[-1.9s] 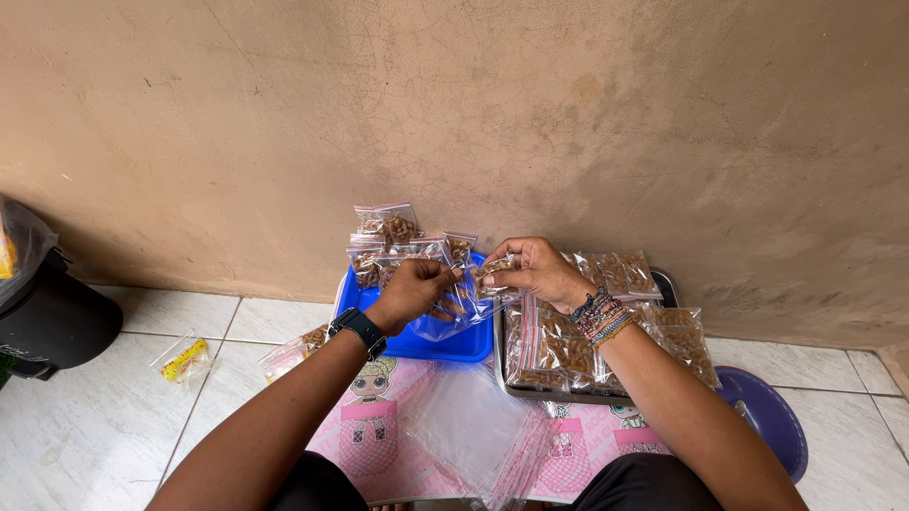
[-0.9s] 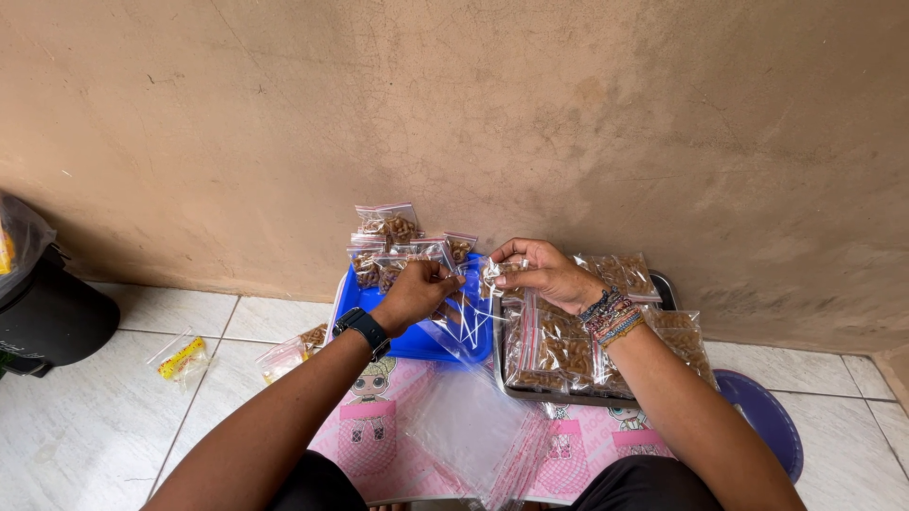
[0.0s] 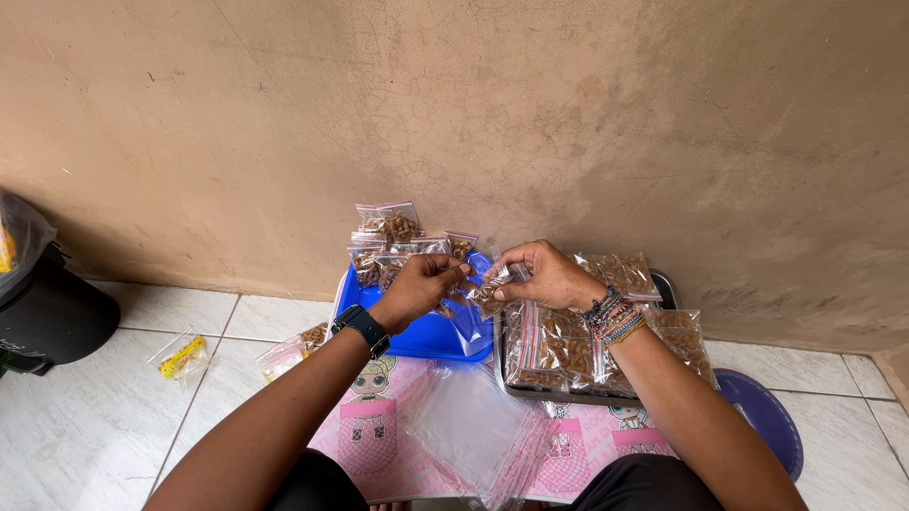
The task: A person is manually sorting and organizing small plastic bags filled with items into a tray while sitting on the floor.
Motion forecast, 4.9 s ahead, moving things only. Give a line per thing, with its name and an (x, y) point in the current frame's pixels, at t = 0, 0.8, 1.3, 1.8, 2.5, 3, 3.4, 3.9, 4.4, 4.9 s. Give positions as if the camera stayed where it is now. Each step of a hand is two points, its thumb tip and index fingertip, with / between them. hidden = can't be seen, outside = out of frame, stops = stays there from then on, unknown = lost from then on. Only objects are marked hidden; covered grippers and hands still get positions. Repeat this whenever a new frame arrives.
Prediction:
large clear zip bag: (473, 305) (475, 283) (475, 264) (477, 263) (492, 257) (502, 256) (510, 251) (503, 247) stops
small packet of brown snacks: (491, 291) (494, 291) (488, 275) (473, 287) (484, 277) (493, 275) stops
left hand: (464, 267)/(469, 278) (463, 269)/(461, 268) (456, 261)/(457, 271) (469, 284)/(468, 270) (481, 293)/(474, 285) (490, 292)/(486, 280) (490, 284)/(486, 275) (494, 288)/(488, 276) (491, 287)/(488, 280) (485, 274)/(489, 271)
right hand: (502, 301)/(494, 280) (497, 290)/(494, 288) (504, 257)/(499, 266) (504, 261)/(503, 259) (507, 275)/(509, 284) (517, 273)/(511, 279) (520, 267)/(515, 273) (514, 272)/(514, 289) (513, 265)/(514, 278) (506, 284)/(517, 283)

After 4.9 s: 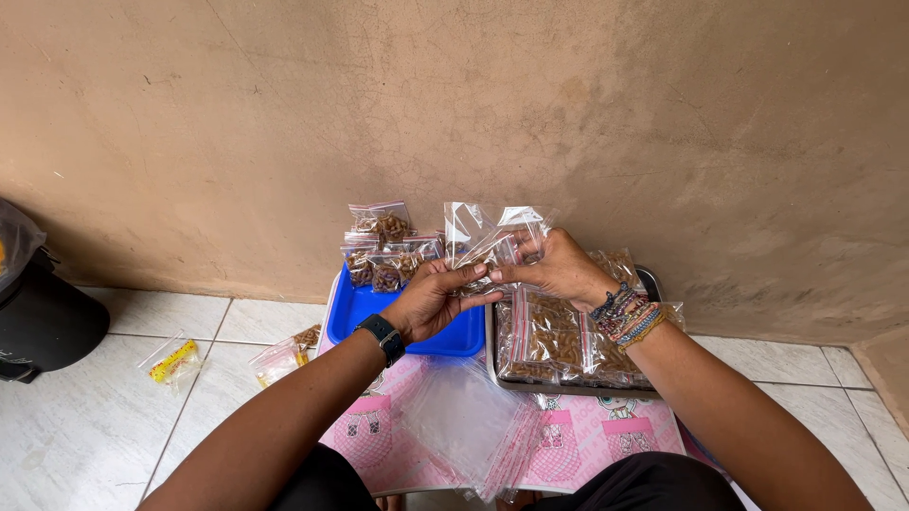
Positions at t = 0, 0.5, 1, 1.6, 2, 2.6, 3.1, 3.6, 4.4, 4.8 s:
large clear zip bag: (494, 246) (504, 237) (496, 244) (499, 248) (496, 256) (487, 239) (463, 221) (476, 230) (452, 219) (450, 218)
small packet of brown snacks: (486, 265) (493, 258) (486, 266) (484, 275) (480, 277) (472, 266) (462, 251) (470, 256) (447, 246) (445, 244)
empty clear zip bag: (467, 423) (467, 423) (467, 423) (467, 423) (467, 423) (467, 423) (467, 423) (463, 422) (470, 330) (465, 399)
left hand: (479, 271)/(482, 269) (483, 267)/(484, 265) (476, 267)/(479, 270) (487, 270)/(488, 277) (485, 266)/(489, 267) (473, 264)/(473, 260) (459, 246)/(458, 245) (461, 261)/(453, 260) (433, 228)/(433, 234) (432, 222)/(434, 231)
right hand: (499, 279)/(510, 279) (503, 265)/(508, 269) (494, 266)/(499, 273) (490, 282)/(492, 282) (496, 281)/(491, 282) (535, 227)/(545, 233) (478, 369)/(479, 367) (478, 433)/(463, 404) (475, 325)/(473, 320) (469, 355)/(458, 354)

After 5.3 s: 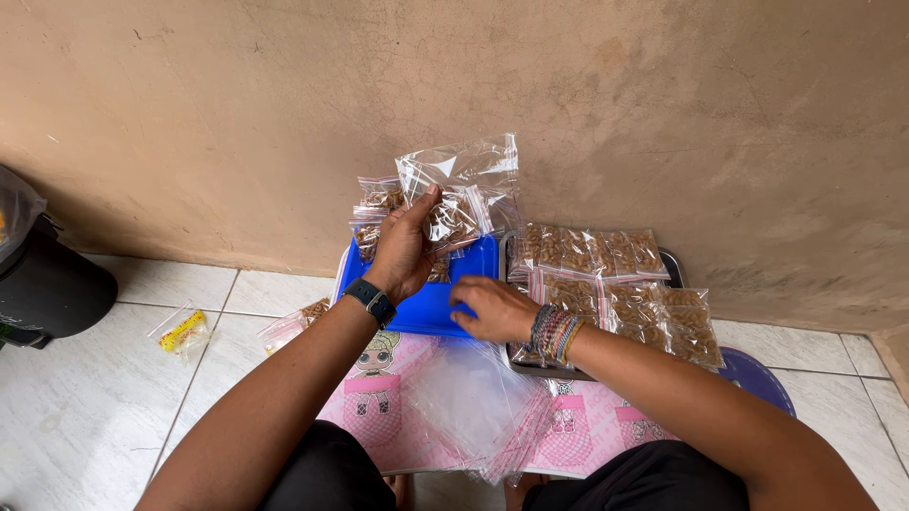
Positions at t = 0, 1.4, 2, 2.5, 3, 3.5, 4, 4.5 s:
large clear zip bag: (460, 189) (497, 215) (521, 256) (539, 268) (555, 267) (535, 252) (548, 260) (556, 272)
small packet of brown snacks: (454, 219) (486, 237) (508, 280) (524, 291) hidden hidden hidden hidden
small packet of brown snacks: hidden (579, 248) (567, 250) (568, 253) (561, 251) (541, 234) (535, 243) (538, 250)
left hand: (434, 188)/(444, 199) (468, 202)/(477, 221) (501, 235)/(507, 243) (524, 251)/(526, 254) (546, 243)/(546, 251) (521, 239)/(523, 246) (538, 253)/(536, 266) (537, 249)/(545, 266)
right hand: (462, 314)/(455, 309) (596, 244)/(592, 225) (588, 249)/(588, 227) (584, 256)/(586, 236) (580, 253)/(585, 243) (566, 255)/(570, 248) (562, 265)/(561, 259) (564, 272)/(562, 276)

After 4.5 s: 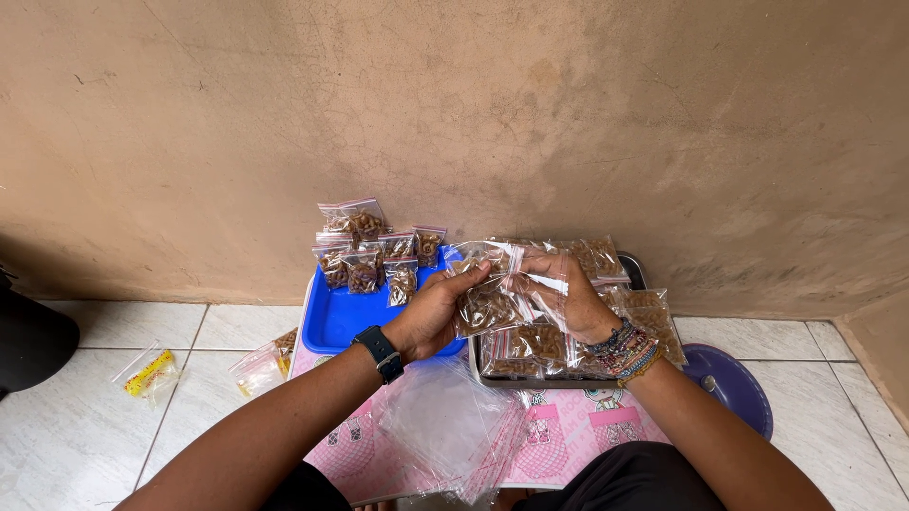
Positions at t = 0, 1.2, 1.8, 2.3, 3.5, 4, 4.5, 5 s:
large clear zip bag: (504, 284) (497, 273) (507, 266) (499, 268) (465, 232) (467, 243) stops
small packet of brown snacks: (486, 264) (477, 261) (486, 251) (480, 247) hidden hidden hidden hidden
small packet of brown snacks: (401, 281) (401, 281) (401, 281) (401, 281) hidden hidden hidden (515, 251)
left hand: (484, 263)/(495, 279) (478, 259)/(486, 268) (480, 270)/(484, 263) (471, 260)/(476, 266) (429, 222)/(437, 234) (425, 223)/(435, 236) (412, 219)/(433, 232) (403, 216)/(431, 221)
right hand: (512, 283)/(511, 287) (514, 284)/(509, 293) (512, 276)/(525, 285) (517, 262)/(518, 273) (418, 332)/(428, 340) (430, 322)/(444, 329) (415, 322)/(427, 318) (513, 246)/(522, 227)

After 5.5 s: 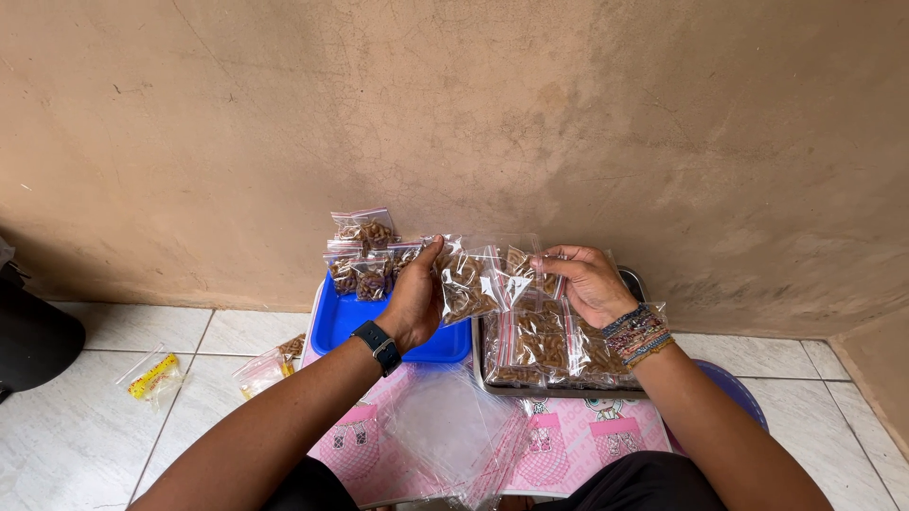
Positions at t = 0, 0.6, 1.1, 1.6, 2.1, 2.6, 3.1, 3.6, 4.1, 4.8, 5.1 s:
large clear zip bag: (490, 278) (501, 287) (503, 288) (506, 293) (508, 292) (511, 296) stops
left hand: (443, 233)/(441, 245) (460, 229)/(453, 249) (456, 242)/(473, 264) (468, 256)/(485, 269) (470, 250)/(479, 266) (475, 252)/(473, 259) (477, 252)/(475, 261) (491, 279)/(493, 282) (483, 257)/(491, 266) (486, 273)/(493, 276) (485, 275)/(494, 274)
right hand: (537, 262)/(538, 253) (550, 265)/(545, 263) (522, 269)/(518, 264) (513, 271)/(509, 261) (501, 292)/(494, 264) (500, 292)/(491, 262) (502, 290)/(493, 271) (504, 298)/(499, 250) (503, 295)/(494, 272) (512, 294)/(497, 273) (514, 282)/(496, 267)

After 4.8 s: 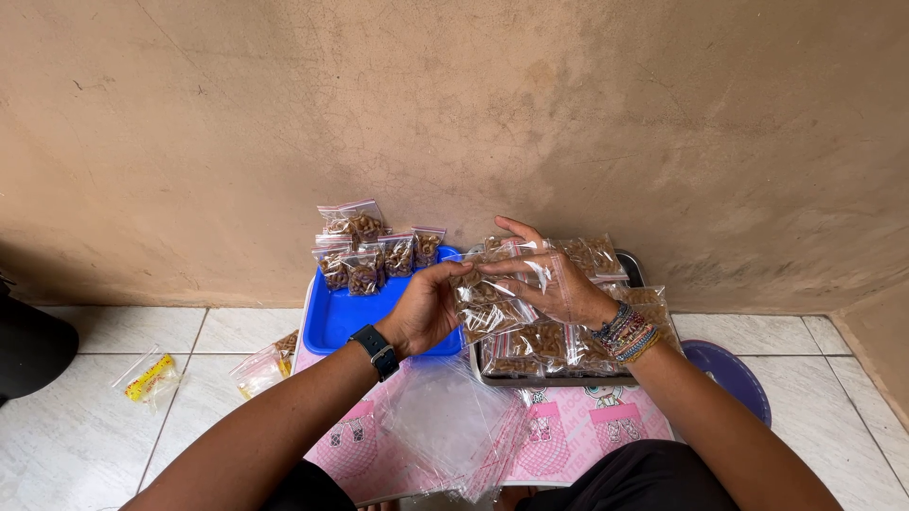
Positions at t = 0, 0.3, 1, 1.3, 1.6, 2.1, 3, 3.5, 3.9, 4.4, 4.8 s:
left hand: (471, 265)/(479, 267) (471, 267)/(480, 265) (479, 273)/(481, 275) (459, 266)/(472, 265) (472, 268)/(483, 263) (482, 271)/(483, 278) (491, 281)/(486, 268) (479, 284)/(479, 270) (483, 293)/(479, 272) (493, 306)/(487, 282) (480, 288)/(475, 277)
right hand: (499, 285)/(482, 264) (500, 274)/(480, 259) (497, 286)/(480, 274) (506, 272)/(478, 257) (507, 276)/(484, 265) (499, 279)/(486, 258) (512, 272)/(522, 268) (510, 268)/(524, 251) (519, 269)/(494, 272) (504, 285)/(477, 275) (512, 286)/(504, 249)

